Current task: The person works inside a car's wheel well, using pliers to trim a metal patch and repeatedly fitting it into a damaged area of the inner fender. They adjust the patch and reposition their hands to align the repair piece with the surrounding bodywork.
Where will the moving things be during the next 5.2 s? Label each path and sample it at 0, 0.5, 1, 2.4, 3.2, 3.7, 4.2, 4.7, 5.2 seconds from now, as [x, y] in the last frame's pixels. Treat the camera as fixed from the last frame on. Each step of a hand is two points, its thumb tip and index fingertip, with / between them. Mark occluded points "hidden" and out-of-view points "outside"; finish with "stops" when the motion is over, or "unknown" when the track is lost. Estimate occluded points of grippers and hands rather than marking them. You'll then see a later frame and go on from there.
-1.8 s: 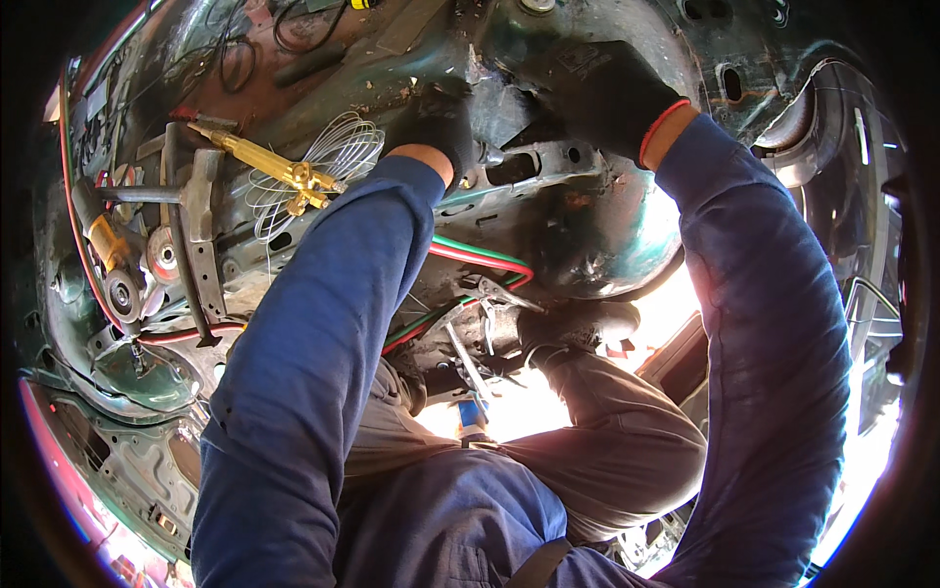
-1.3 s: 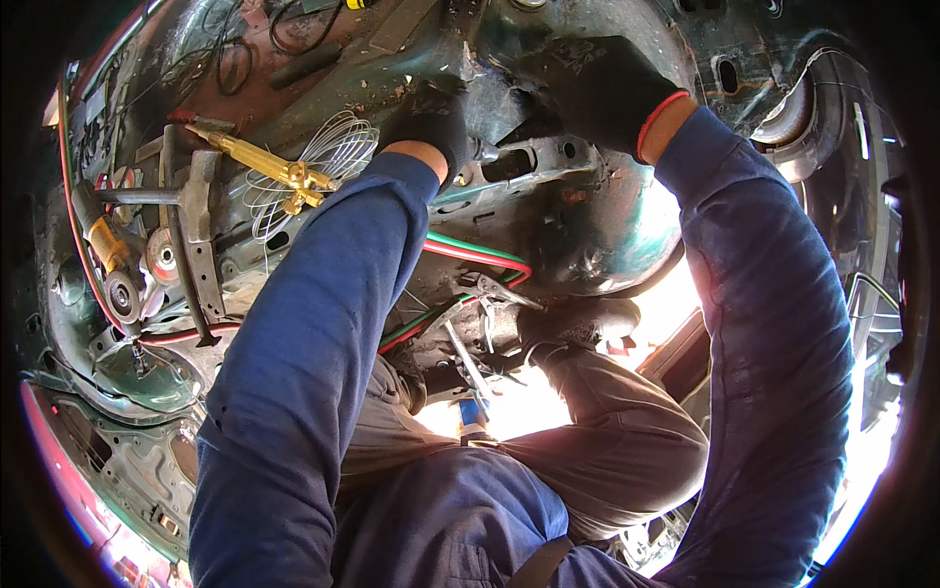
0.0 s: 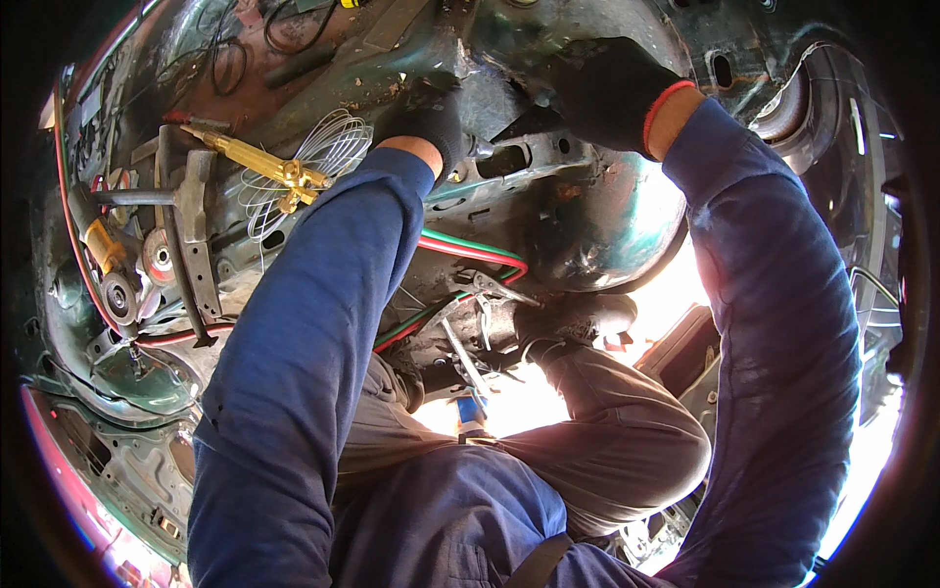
sheet metal patch: [486, 106] [490, 107] [492, 107] [491, 105] [490, 105] [488, 108] [486, 104] [465, 113] [509, 304]
left hand: [447, 122]/[448, 96] [452, 123]/[452, 98] [451, 128]/[452, 99] [454, 125]/[450, 96] [451, 128]/[451, 101] [451, 123]/[449, 100] [491, 138]/[462, 92] [462, 146]/[425, 93] [453, 369]/[450, 290]
right hand: [559, 98]/[549, 75] [555, 94]/[539, 66] [538, 86]/[512, 50] [522, 81]/[498, 52] [559, 92]/[550, 67] [596, 165]/[583, 138] [520, 376]/[522, 357] [489, 347]/[511, 314] [588, 342]/[533, 303]

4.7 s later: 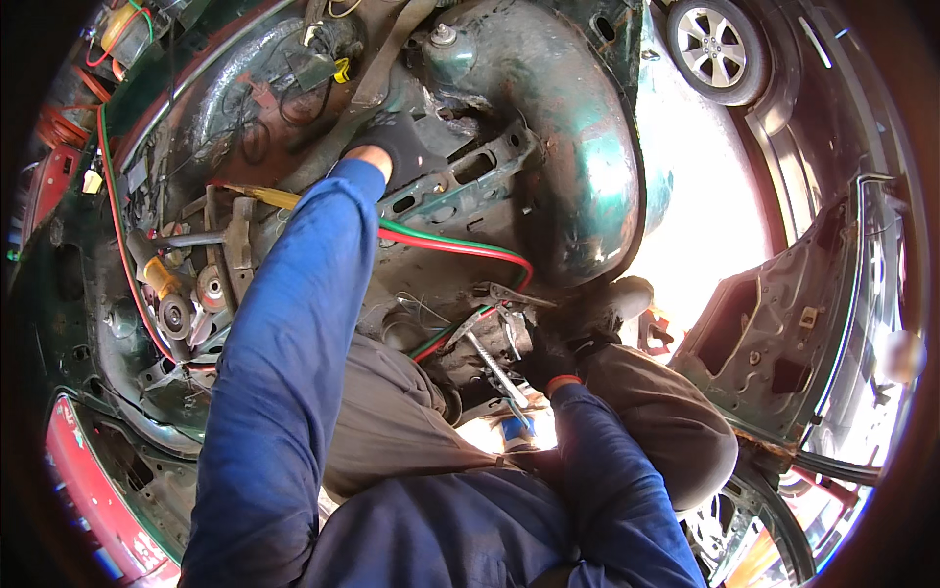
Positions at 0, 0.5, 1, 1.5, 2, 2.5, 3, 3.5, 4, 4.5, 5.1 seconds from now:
sheet metal patch: [439, 140] [462, 236] [463, 306] [410, 261] [386, 268] [438, 296] [608, 396] [552, 353] [471, 289] [420, 264] [239, 264]
left hand: [441, 164]/[407, 132] [436, 307]/[400, 212] [438, 361]/[397, 268] [369, 282]/[391, 258] [360, 304]/[353, 254] [408, 329]/[419, 299] [560, 435]/[586, 391] [650, 485]/[677, 449] [458, 363]/[468, 297] [401, 295]/[416, 258] [201, 303]/[211, 257]
right hand: [519, 355]/[535, 321] [549, 266]/[499, 249] [539, 293]/[487, 283] [523, 312]/[522, 296] [519, 339]/[527, 325] [509, 329]/[535, 293] [504, 334]/[517, 303] [521, 316]/[529, 297] [554, 297]/[559, 289] [538, 286]/[516, 286] [619, 329]/[605, 302]

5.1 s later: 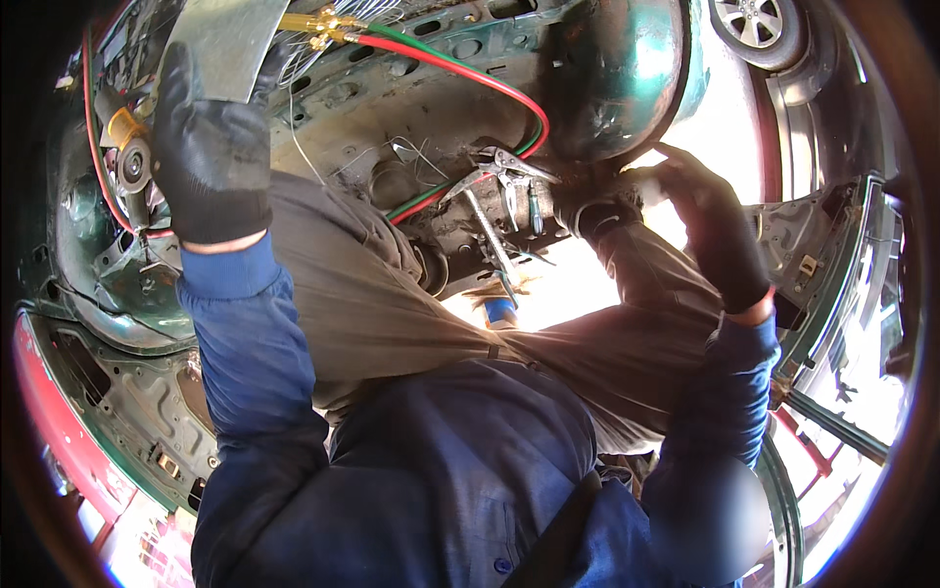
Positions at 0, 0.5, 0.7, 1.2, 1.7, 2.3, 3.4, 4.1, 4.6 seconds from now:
sheet metal patch: [228, 41] [320, 30] [322, 29] [366, 3] outside outside [438, 210] outside outside
teal-handled tin snips: hidden hidden hidden [536, 186] [454, 220] [438, 238] [530, 208] [687, 110] [588, 183]
slim metal-handled hammer: [489, 235] [489, 235] [478, 240] [455, 239] [455, 239] [455, 239] [455, 239] [455, 239] hidden
left hand: [166, 91]/[194, 36] [252, 64]/[247, 14] [251, 76]/[244, 28] [296, 36]/[323, 3] [240, 34]/outside outside [467, 108]/[494, 98] [489, 114]/[477, 41] outside
right hand: [663, 183]/[647, 156] [526, 255]/[509, 238] [506, 277]/[499, 263] [535, 235]/[542, 233] [507, 311]/[495, 292] [392, 319]/[481, 180] [551, 345]/[525, 239] [628, 285]/[596, 249] [533, 310]/[528, 258]

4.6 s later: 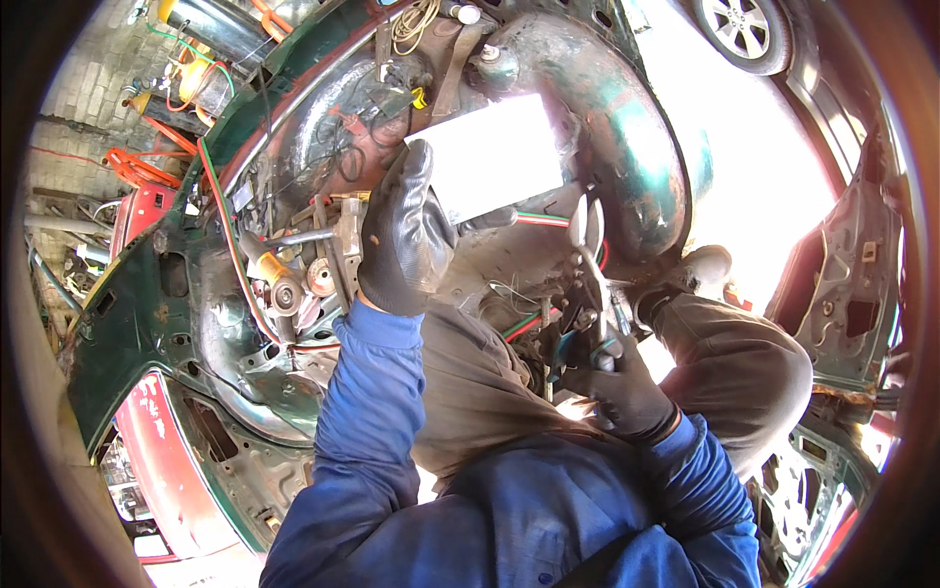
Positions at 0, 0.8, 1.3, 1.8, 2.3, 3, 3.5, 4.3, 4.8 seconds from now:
sheet metal patch: [489, 156] [514, 158] [523, 174] [538, 185] [543, 189] [544, 199] [544, 208] [528, 213] [533, 220]
teal-handled tin snips: [590, 282] [543, 306] [539, 304] [540, 301] [543, 301] [543, 305] [536, 307] [525, 321] [528, 317]
left hand: [422, 148]/[464, 127] [456, 137]/[483, 109] [461, 155]/[482, 129] [503, 177]/[499, 137] [503, 175]/[507, 138] [509, 184]/[507, 147] [502, 199]/[502, 164] [420, 144]/[543, 150] [444, 157]/[540, 172]
right hand: [567, 380]/[561, 344] [551, 381]/[545, 311] [550, 378]/[544, 312] [548, 374]/[541, 315] [548, 380]/[541, 342] [555, 379]/[543, 318] [558, 374]/[548, 336] [546, 384]/[536, 349] [539, 389]/[541, 359]

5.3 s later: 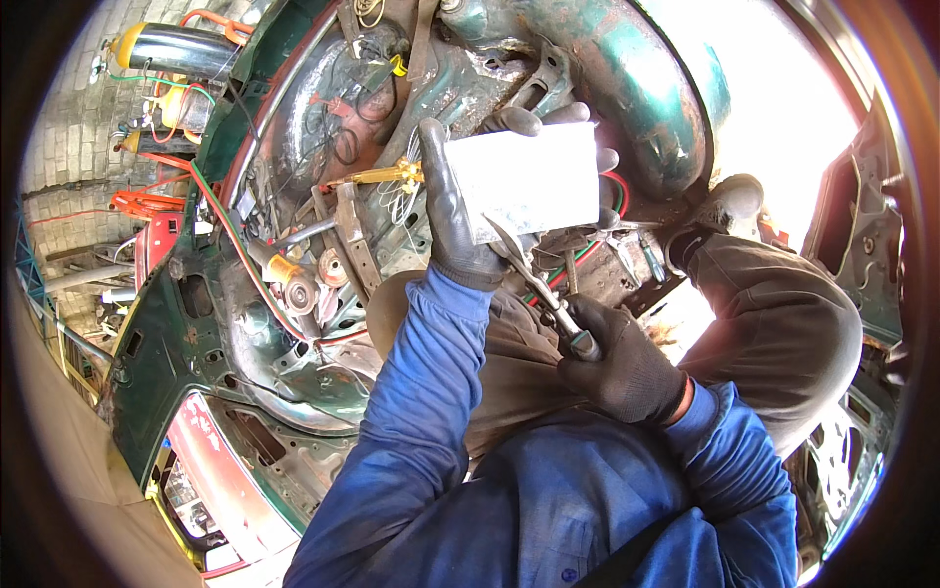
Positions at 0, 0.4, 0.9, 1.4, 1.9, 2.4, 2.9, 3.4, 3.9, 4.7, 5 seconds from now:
sheet metal patch: [524, 181] [526, 182] [540, 191] [538, 195] [542, 199] [542, 202] [538, 200] [534, 210] [539, 213] [549, 211] [551, 211]
left hand: [414, 125]/[529, 118] [419, 129]/[534, 125] [428, 133]/[543, 131] [435, 138]/[543, 140] [439, 141]/[543, 146] [450, 144]/[547, 147] [429, 149]/[546, 128] [518, 148]/[606, 168] [526, 155]/[608, 168] [532, 150]/[615, 163] [540, 152]/[620, 162]
right hand: [568, 362]/[557, 322] [569, 359]/[560, 319] [568, 358]/[561, 330] [560, 362]/[558, 334] [567, 358]/[570, 343] [561, 359]/[557, 322] [568, 353]/[564, 319] [576, 355]/[575, 330] [566, 359]/[571, 340] [558, 360]/[560, 339] [557, 359]/[553, 342]

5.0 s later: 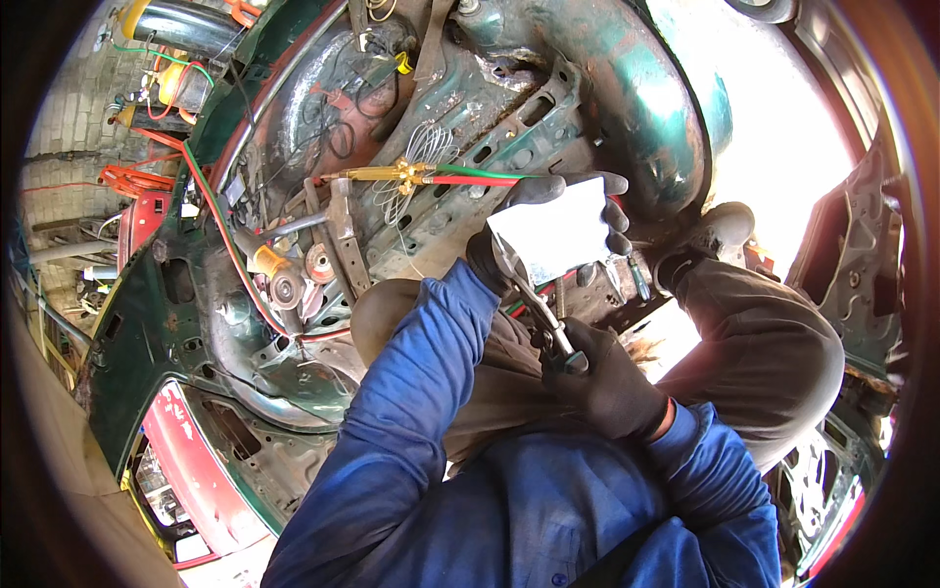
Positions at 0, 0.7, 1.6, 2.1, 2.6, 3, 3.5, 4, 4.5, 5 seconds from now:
sheet metal patch: [552, 228] [572, 224] [600, 262] [502, 192] [527, 211] [510, 114] [515, 97] stops
teal-handled tin snips: [538, 307] [557, 294] [540, 264] [647, 286] [604, 296] [604, 296] [604, 296] hidden hidden hidden
left hand: [548, 169]/[623, 184] [561, 175]/[623, 180] [564, 211]/[632, 216] [441, 141]/[520, 122] [513, 145]/[557, 183] [477, 111]/[497, 118] [494, 103]/[497, 104] [504, 110]/[486, 90] [489, 126]/[489, 90] [494, 120]/[497, 85]
right hand: [548, 374]/[544, 357] [559, 385]/[550, 369] [552, 362]/[540, 351] [624, 302]/[633, 301] [550, 212]/[552, 182] [534, 125]/[532, 126] [521, 132]/[528, 112] [512, 137]/[516, 108] [528, 138]/[530, 113] [519, 129]/[526, 103]

